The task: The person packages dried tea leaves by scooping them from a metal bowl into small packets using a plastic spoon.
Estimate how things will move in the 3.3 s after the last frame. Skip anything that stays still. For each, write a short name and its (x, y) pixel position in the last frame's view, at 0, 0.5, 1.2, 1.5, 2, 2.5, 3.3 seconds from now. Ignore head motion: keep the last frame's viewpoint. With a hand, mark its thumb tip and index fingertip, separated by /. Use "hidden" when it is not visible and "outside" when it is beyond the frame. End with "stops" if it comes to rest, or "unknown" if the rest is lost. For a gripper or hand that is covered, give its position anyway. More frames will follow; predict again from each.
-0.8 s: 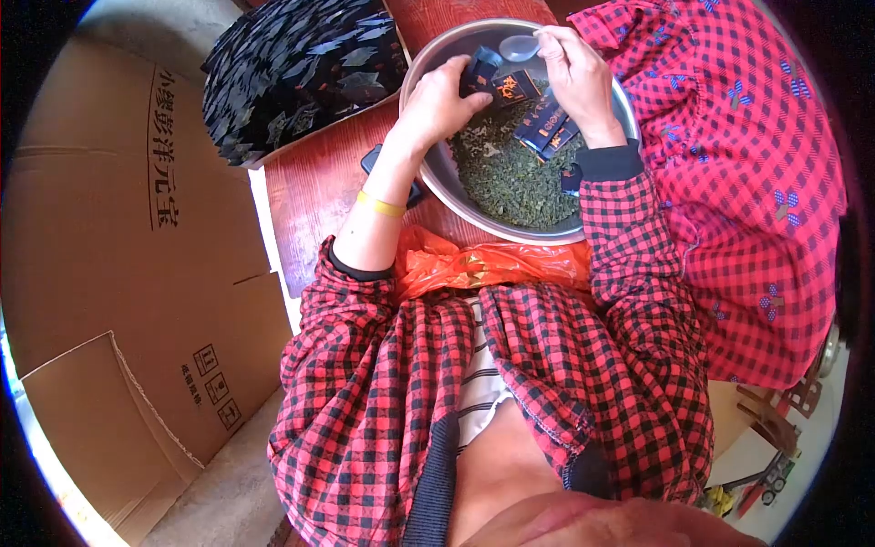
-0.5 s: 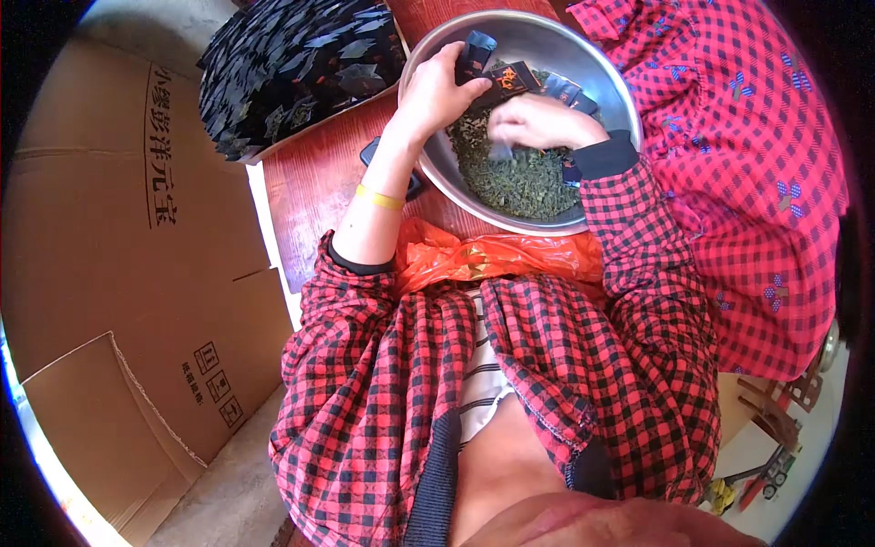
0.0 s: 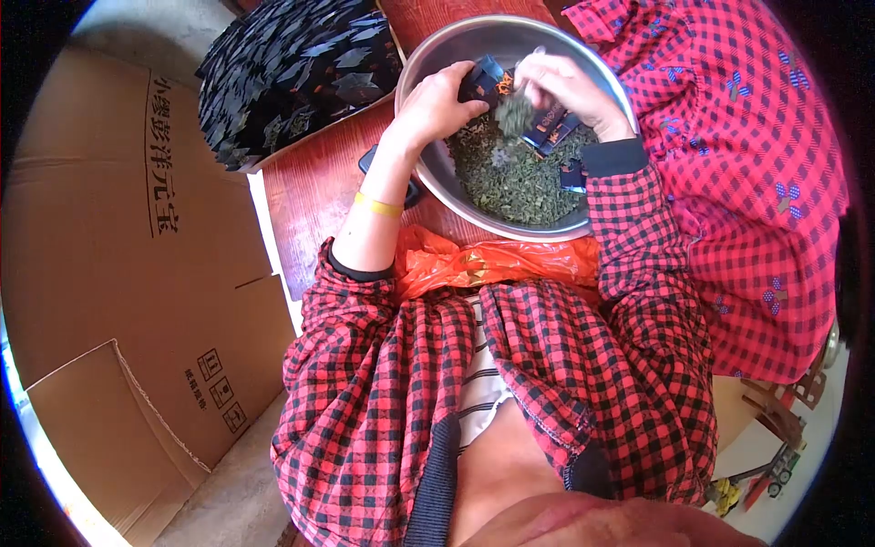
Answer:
clear plastic spoon: (517, 109) (502, 60) (496, 95) (490, 170) (516, 57) (486, 71) (491, 165)
small dark tea packet: (481, 79) (479, 88) (466, 59) (470, 64) (475, 85) (476, 88) (490, 75)
left hand: (484, 107)/(467, 65) (486, 110)/(470, 72) (479, 87)/(454, 52) (481, 87)/(459, 65) (482, 105)/(470, 71) (485, 109)/(469, 74) (488, 99)/(466, 75)
right hand: (523, 67)/(519, 87) (520, 53)/(521, 44) (509, 74)/(507, 73) (484, 150)/(483, 160) (554, 35)/(535, 42) (498, 78)/(500, 68) (480, 94)/(476, 78)

